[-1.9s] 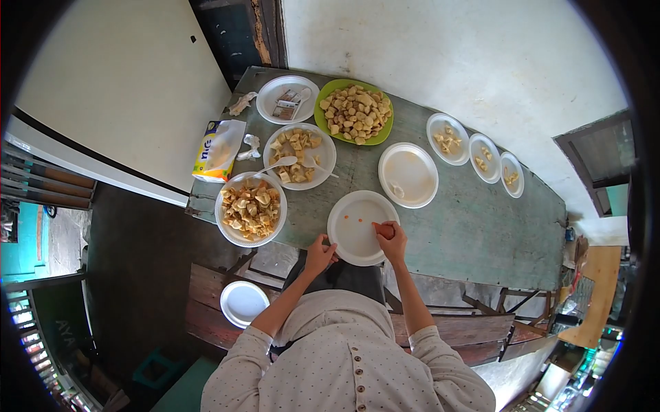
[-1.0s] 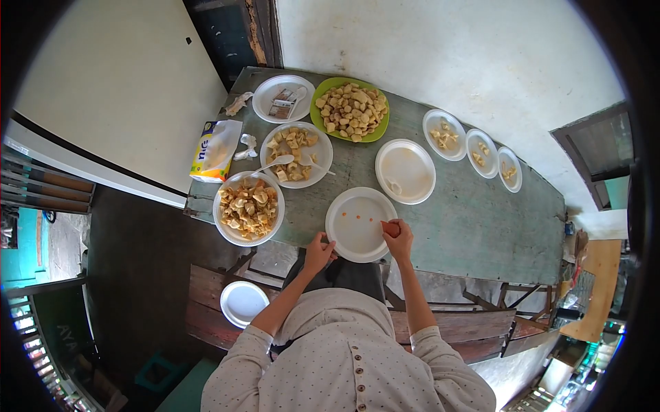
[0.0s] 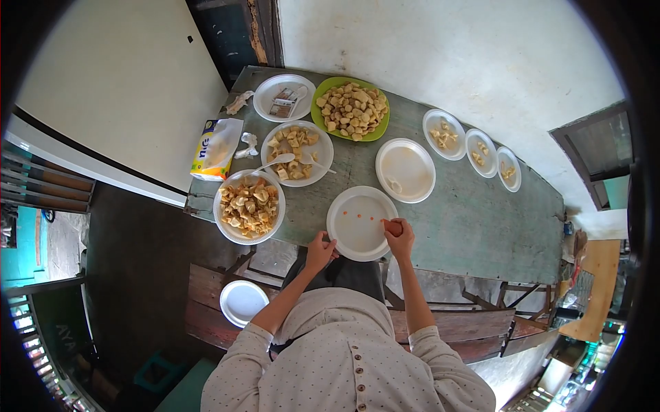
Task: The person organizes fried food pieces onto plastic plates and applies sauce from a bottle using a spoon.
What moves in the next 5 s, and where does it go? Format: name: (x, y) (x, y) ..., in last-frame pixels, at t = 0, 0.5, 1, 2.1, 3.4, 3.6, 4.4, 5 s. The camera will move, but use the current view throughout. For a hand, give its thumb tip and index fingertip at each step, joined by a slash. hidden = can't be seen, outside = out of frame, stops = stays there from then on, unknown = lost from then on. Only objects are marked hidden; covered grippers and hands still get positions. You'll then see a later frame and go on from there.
plastic bag of red sauce: (393, 228) (360, 224) (290, 213) (296, 217) stops
white plastic spoon: (316, 163) (316, 163) (316, 163) (324, 163) (371, 235) (371, 235) (378, 233) (387, 228)
right hand: (388, 231)/(395, 221) (368, 226)/(368, 210) (303, 205)/(299, 187) (341, 167)/(337, 162) (394, 237)/(386, 236) (391, 234)/(382, 234) (400, 232)/(392, 233) (406, 228)/(397, 229)

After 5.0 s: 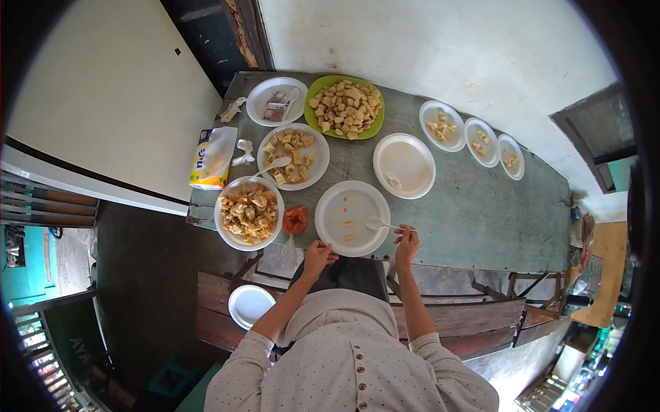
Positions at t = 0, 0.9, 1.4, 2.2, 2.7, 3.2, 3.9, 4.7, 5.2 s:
white plastic spoon: (388, 226) (388, 212) (366, 209) (364, 201) (380, 203) (388, 205) (390, 226) (393, 228) (380, 228)
right hand: (407, 225)/(398, 227) (408, 210)/(400, 212) (388, 206)/(381, 208) (385, 200)/(377, 201) (400, 204)/(393, 204) (408, 207)/(399, 209) (409, 226)/(402, 227) (411, 228)/(404, 230) (400, 228)/(392, 229)

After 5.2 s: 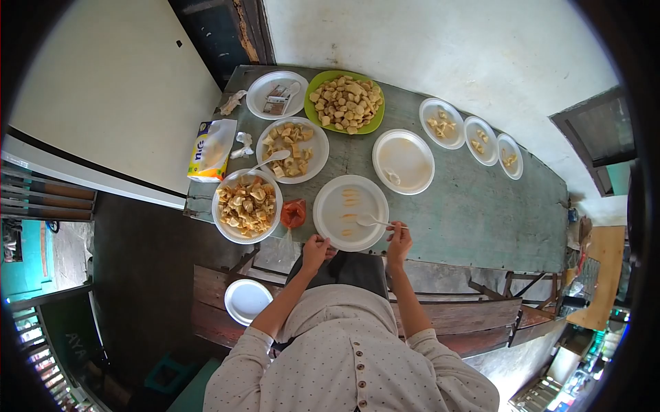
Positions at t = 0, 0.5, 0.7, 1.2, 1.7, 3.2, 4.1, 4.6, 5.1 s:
white plastic spoon: (378, 222) (367, 234) (372, 233) (366, 233) (372, 229) (365, 218) (389, 219) (371, 221) (370, 227)
right hand: (398, 223)/(391, 224) (388, 231)/(381, 232) (394, 232)/(387, 233) (387, 229)/(381, 232) (393, 226)/(387, 228) (385, 219)/(378, 220) (407, 219)/(400, 220) (392, 220)/(385, 221) (392, 226)/(385, 226)

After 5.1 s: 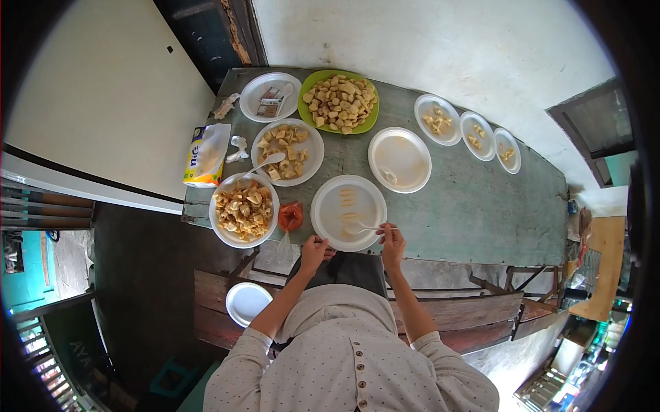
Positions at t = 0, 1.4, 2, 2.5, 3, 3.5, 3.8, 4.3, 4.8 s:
white plastic spoon: (367, 228) (362, 234) (403, 214) (379, 198) (364, 191) (347, 182) (330, 165) (317, 141) (318, 153)
left hand: (327, 238)/(325, 242) (327, 239)/(324, 241) (326, 235)/(324, 237) (326, 232)/(319, 228) (304, 212)/(297, 204) (249, 177)/(246, 167) (248, 172)/(247, 170) (252, 169)/(251, 172) (262, 176)/(260, 179)
right hand: (389, 226)/(382, 226) (383, 230)/(376, 232) (423, 217)/(415, 216) (405, 200)/(397, 200) (392, 192)/(383, 191) (369, 177)/(362, 178) (345, 157)/(341, 160) (332, 140)/(331, 140) (332, 149)/(326, 150)

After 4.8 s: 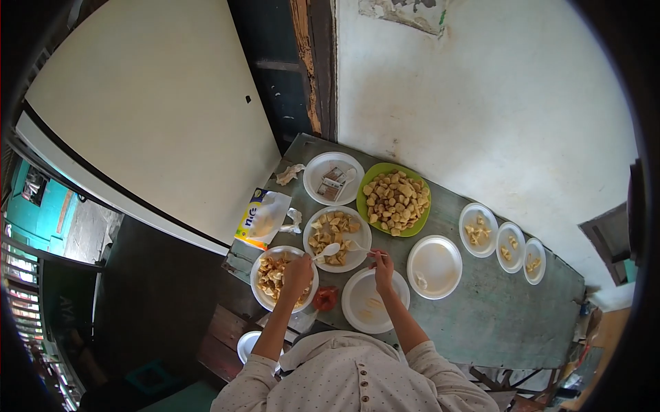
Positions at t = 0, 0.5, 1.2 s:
white plastic spoon: (365, 250) (380, 261) (400, 292)
white plastic spoon: (323, 253) (336, 266) (365, 290)
left hand: (311, 261)/(308, 262) (327, 279)/(319, 281) (358, 299)/(355, 294)
right hand: (378, 251)/(373, 249) (402, 265)/(394, 264) (416, 295)/(411, 293)

